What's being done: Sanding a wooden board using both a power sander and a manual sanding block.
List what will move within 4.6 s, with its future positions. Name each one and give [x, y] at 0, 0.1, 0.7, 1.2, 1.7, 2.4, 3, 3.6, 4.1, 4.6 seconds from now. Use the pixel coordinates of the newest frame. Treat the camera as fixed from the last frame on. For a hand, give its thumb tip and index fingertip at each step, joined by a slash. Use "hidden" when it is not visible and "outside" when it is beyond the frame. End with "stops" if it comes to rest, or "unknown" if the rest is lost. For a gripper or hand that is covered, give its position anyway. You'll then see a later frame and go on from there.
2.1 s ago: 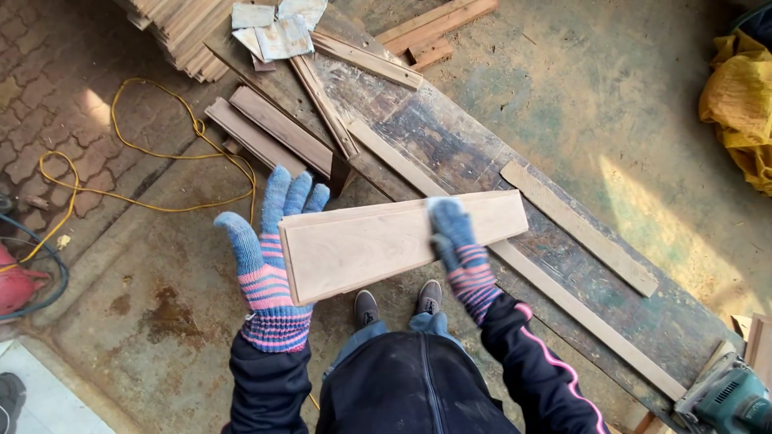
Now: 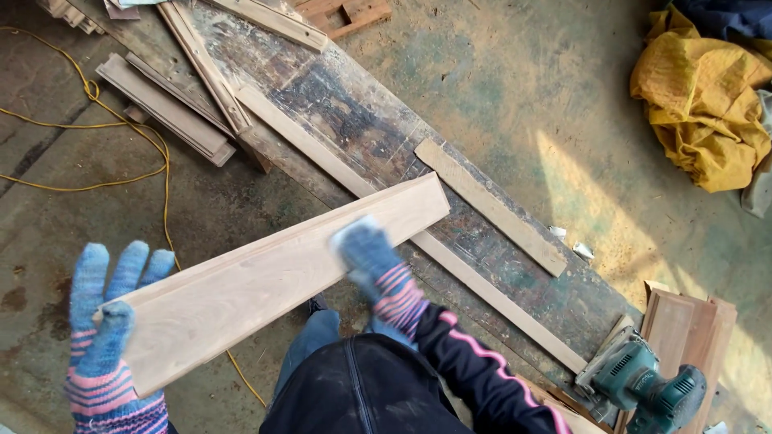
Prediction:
wide pale wooden board: [287, 275] [282, 274] [264, 265] [284, 245] [280, 244] [284, 231] [285, 236] [291, 260] [287, 262] [291, 251]
small white sanding pad: [355, 236] [414, 208] [394, 192] [368, 188] [343, 192] [168, 298] [247, 251] [390, 211] [448, 200] [370, 189]
left hand: [113, 312]/[90, 258] [116, 311]/[90, 259] [71, 299]/[73, 243] [46, 291]/[146, 221] [35, 289]/[152, 215] [40, 274]/[150, 210] [85, 265]/[136, 226] [159, 294]/[149, 255] [159, 296]/[148, 258] [76, 302]/[153, 249]
right hand: [364, 266]/[355, 236] [397, 238]/[394, 213] [378, 219]/[384, 192] [352, 223]/[350, 191] [325, 234]/[323, 197] [209, 355]/[169, 322] [277, 284]/[267, 240] [386, 249]/[377, 218] [438, 218]/[443, 198] [365, 230]/[364, 199]

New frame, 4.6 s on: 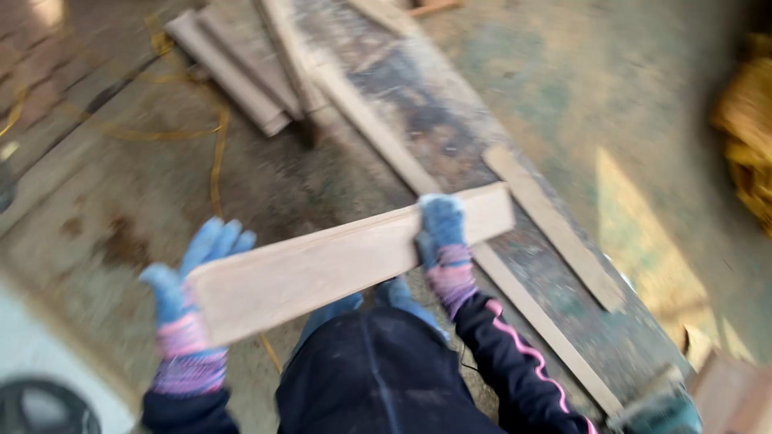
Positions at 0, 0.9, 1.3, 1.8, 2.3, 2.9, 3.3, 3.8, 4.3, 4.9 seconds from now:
wide pale wooden board: [352, 258] [330, 259] [336, 250] [322, 259] [335, 254] [353, 250] [347, 256] [345, 255] [352, 261] [340, 269]
small white sanding pad: [437, 204] [331, 239] [446, 191] [354, 237] [432, 207] [235, 250] [415, 203] [446, 206] [475, 234] [497, 232]
left hand: [147, 274]/[219, 225] [139, 261]/[202, 207] [105, 255]/[203, 205] [91, 266]/[203, 203] [169, 262]/[207, 211] [104, 267]/[219, 208] [125, 272]/[227, 218] [149, 266]/[216, 212] [227, 278]/[217, 230] [218, 288]/[205, 241]
right hand: [421, 244]/[428, 213] [344, 276]/[341, 234] [428, 225]/[435, 195] [353, 294]/[336, 261] [413, 245]/[419, 210] [258, 307]/[237, 263] [401, 242]/[402, 205] [428, 242]/[429, 210] [451, 262]/[454, 236] [470, 254]/[484, 231]

